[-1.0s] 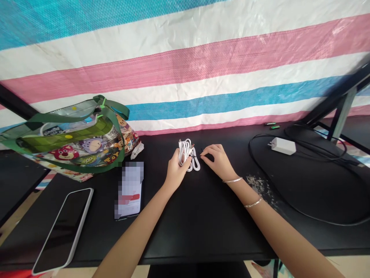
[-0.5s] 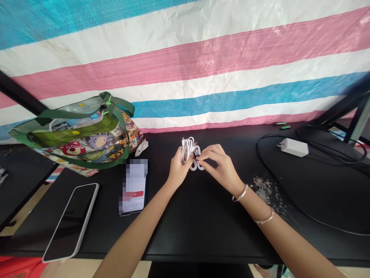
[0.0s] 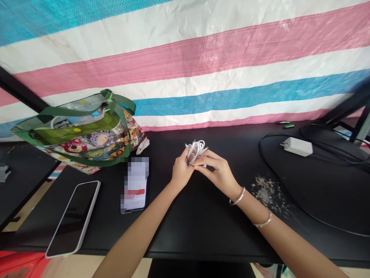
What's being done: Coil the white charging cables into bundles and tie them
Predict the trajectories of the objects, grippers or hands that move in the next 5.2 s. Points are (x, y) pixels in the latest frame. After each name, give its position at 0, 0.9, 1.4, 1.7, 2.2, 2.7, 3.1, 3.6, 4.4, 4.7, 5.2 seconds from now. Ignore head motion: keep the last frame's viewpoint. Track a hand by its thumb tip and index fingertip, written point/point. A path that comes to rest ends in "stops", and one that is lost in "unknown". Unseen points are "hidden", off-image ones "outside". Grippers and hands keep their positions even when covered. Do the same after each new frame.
coiled white charging cable: (194, 152) (198, 151) (193, 152) (196, 153) (199, 155) (199, 158) (199, 160) (202, 159) (204, 161) (208, 159) (210, 156)
black twist tie: (190, 161) (196, 154) (194, 157) (194, 158) (196, 160) hidden hidden hidden (199, 162) (201, 161) (204, 156)
left hand: (196, 162)/(197, 157) (194, 154)/(201, 155) (187, 149)/(195, 155) (187, 145)/(195, 159) (190, 151)/(199, 161) (189, 151)/(199, 157) (189, 154)/(197, 165) (193, 154)/(200, 160) (197, 156)/(204, 153) (196, 153)/(205, 153) (201, 159)/(201, 161)
right hand: (193, 165)/(189, 168) (198, 158)/(193, 160) (198, 159)/(198, 159) (197, 157)/(204, 157) (198, 157)/(205, 156) (196, 160)/(193, 157) (198, 160)/(192, 160) (200, 159)/(200, 162) (197, 163)/(197, 161) (200, 158)/(203, 160) (202, 155)/(207, 157)

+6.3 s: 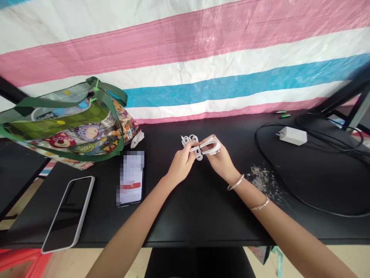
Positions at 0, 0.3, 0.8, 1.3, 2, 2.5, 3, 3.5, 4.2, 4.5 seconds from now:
coiled white charging cable: (205, 148) (205, 148) (205, 147) (205, 147) (202, 145) (199, 143) (200, 145) (202, 148) (200, 152) (200, 151)
left hand: (192, 152)/(201, 146) (195, 150)/(200, 147) (192, 150)/(193, 161) (192, 150)/(197, 149) (201, 152)/(205, 144) (198, 149)/(201, 142) (201, 150)/(204, 143) (200, 149)/(206, 144) (200, 154)/(206, 148) (199, 152)/(204, 146)
right hand: (198, 144)/(204, 149) (200, 142)/(204, 147) (200, 142)/(202, 145) (198, 145)/(201, 146) (194, 151)/(198, 152) (191, 152)/(193, 145) (193, 149)/(197, 150) (193, 153)/(196, 156) (193, 154)/(196, 154) (193, 152)/(198, 152)

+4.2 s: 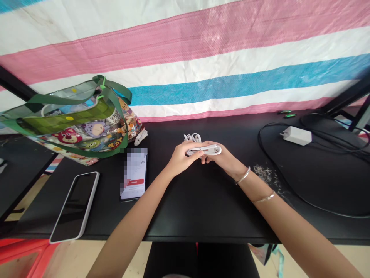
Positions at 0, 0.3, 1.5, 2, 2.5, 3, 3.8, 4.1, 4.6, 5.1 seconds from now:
coiled white charging cable: (203, 150) (203, 149) (202, 160) (199, 153) (195, 148) (194, 155) (192, 150) stops
black twist tie: (200, 149) (200, 148) (201, 151) (198, 148) (194, 151) (191, 154) hidden hidden hidden hidden
left hand: (203, 151)/(209, 146) (202, 150)/(207, 144) (195, 149)/(199, 156) (190, 149)/(196, 151) (193, 153)/(194, 147) (191, 156)/(196, 152) (196, 153)/(195, 151) (194, 150)/(194, 155) (196, 153)/(191, 157) (191, 149)/(191, 154)
right hand: (196, 151)/(199, 152) (196, 149)/(201, 150) (204, 152)/(202, 155) (204, 143)/(202, 151) (196, 150)/(200, 154) (191, 161)/(198, 161) (196, 154)/(198, 157) (194, 152)/(195, 158) (196, 152)/(197, 157) (198, 152)/(197, 154)

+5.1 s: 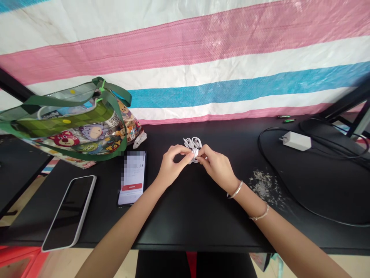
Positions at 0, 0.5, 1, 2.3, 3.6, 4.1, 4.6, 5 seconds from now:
coiled white charging cable: (194, 154) (194, 155) (192, 153) (191, 163) (194, 160) stops
left hand: (191, 154)/(191, 159) (194, 156)/(192, 162) (190, 153)/(191, 157) (186, 153)/(187, 152) (184, 150)/(188, 150) (182, 150)/(183, 153) (185, 153)/(184, 157) (188, 153)/(188, 155)
right hand: (198, 157)/(197, 159) (197, 157)/(197, 161) (197, 157)/(196, 160) (190, 160)/(195, 160) (192, 156)/(197, 156) stops

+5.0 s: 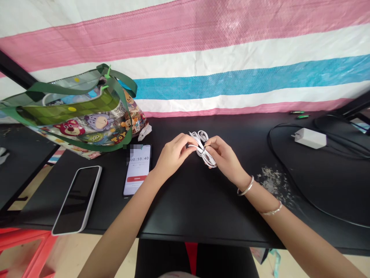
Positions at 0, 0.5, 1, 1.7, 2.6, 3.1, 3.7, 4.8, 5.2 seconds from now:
coiled white charging cable: (203, 152) (202, 152) (202, 153) (202, 153) (205, 152) (205, 153) (206, 146) (206, 143) (208, 141)
black twist tie: (203, 151) (202, 151) (202, 152) (204, 152) (207, 149) (207, 149) (206, 144) (206, 146) (209, 142)
left hand: (195, 146)/(195, 148) (194, 146)/(195, 135) (196, 146)/(191, 146) (199, 148)/(196, 149) (208, 155)/(207, 159) (206, 156)/(207, 164) (210, 155)/(206, 161) (196, 153)/(200, 152) (206, 151)/(206, 154)
right hand: (202, 148)/(207, 149) (204, 148)/(205, 149) (202, 150)/(205, 151) (204, 150)/(205, 152) (206, 146)/(208, 150) (208, 146)/(207, 151) (209, 143)/(209, 146) (209, 145)/(210, 151) (211, 140)/(214, 144)

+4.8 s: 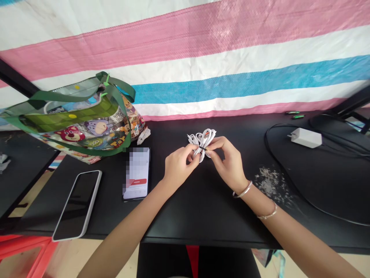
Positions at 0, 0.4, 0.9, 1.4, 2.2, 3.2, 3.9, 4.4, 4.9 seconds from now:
coiled white charging cable: (203, 145) (205, 143) (208, 140) (207, 139) (208, 140) (204, 142) stops
black twist tie: (203, 148) (206, 144) (210, 139) (209, 139) stops
left hand: (194, 155)/(198, 154) (203, 153)/(203, 156) (210, 155)/(201, 154) (200, 144)/(198, 149) (200, 144)/(197, 149) (200, 146)/(191, 155) (197, 144)/(201, 152) (206, 153)/(197, 160) (202, 148)/(198, 158)
right hand: (205, 148)/(207, 153) (208, 143)/(210, 146) (212, 140)/(214, 142) (208, 142)/(212, 145) (209, 144)/(211, 146) (206, 147)/(208, 149) (206, 143)/(211, 146) stops

